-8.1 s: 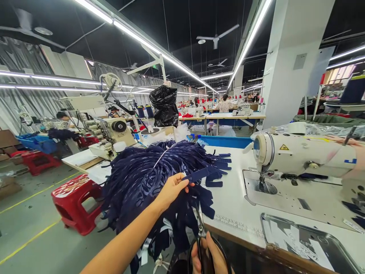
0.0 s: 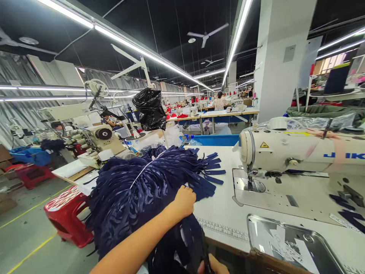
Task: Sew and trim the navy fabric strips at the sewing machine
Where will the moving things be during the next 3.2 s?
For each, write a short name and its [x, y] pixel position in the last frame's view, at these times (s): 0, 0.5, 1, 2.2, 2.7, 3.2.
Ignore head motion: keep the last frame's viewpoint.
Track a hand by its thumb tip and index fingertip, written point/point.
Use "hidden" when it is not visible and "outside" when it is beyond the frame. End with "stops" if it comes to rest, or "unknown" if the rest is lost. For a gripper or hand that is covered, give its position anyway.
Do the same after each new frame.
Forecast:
black scissors: hidden hidden [176, 231] [192, 225] [193, 226] [194, 227]
left hand: [193, 205]/[194, 203] [172, 180]/[175, 187] [162, 188]/[168, 191] [166, 193]/[170, 203] [198, 197]/[198, 200] [188, 190]/[192, 194]

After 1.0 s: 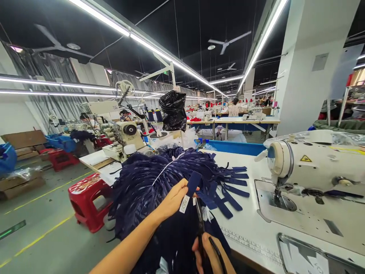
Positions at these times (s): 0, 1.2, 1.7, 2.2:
black scissors: [202, 232] [217, 229] [219, 230] [221, 231]
left hand: [191, 186]/[195, 190] [194, 191]/[197, 202] [222, 202]/[221, 205] [215, 193]/[219, 198]
right hand: [202, 236]/[191, 252] [221, 225]/[206, 242] unknown

